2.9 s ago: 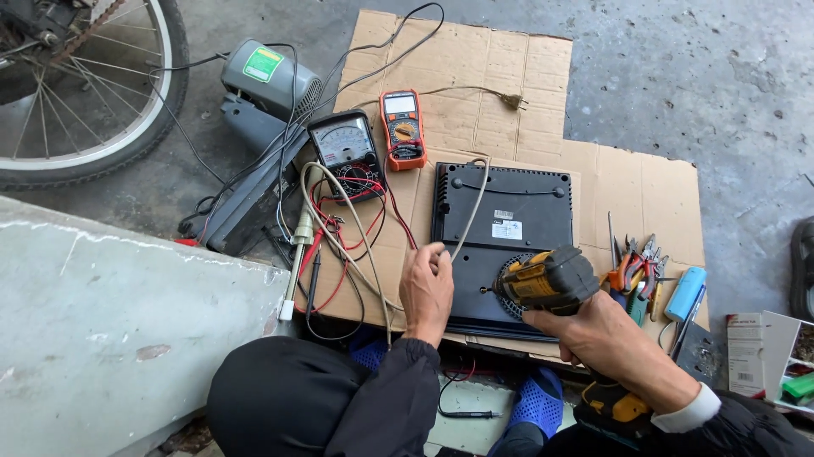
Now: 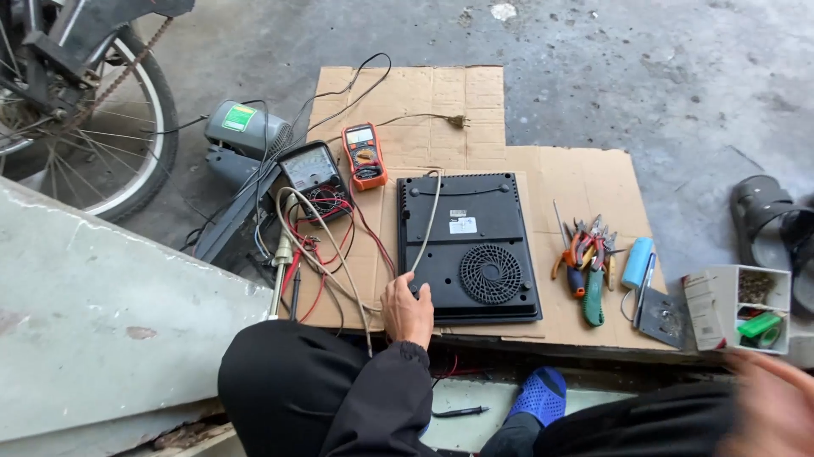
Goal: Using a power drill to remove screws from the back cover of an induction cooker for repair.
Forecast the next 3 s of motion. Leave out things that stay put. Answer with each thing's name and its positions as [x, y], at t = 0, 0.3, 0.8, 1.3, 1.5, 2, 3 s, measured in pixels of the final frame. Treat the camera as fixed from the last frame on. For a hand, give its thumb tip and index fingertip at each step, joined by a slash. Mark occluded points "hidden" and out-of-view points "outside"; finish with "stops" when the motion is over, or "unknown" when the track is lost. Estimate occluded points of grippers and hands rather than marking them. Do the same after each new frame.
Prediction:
black induction cooker back cover: [466, 248] [466, 248] [465, 250] [468, 245] [468, 243] [469, 236] [432, 194]
left hand: [425, 286]/[413, 277] [424, 297]/[419, 289] [422, 298]/[413, 292] [423, 290]/[414, 286] [422, 286]/[413, 284] [411, 289]/[406, 290] [392, 223]/[381, 220]
right hand: [675, 322]/[673, 317] [526, 294]/[540, 292] [526, 297]/[536, 291] [532, 290]/[541, 284] [534, 286]/[542, 280] [523, 268]/[539, 257] [443, 278]/[444, 256]

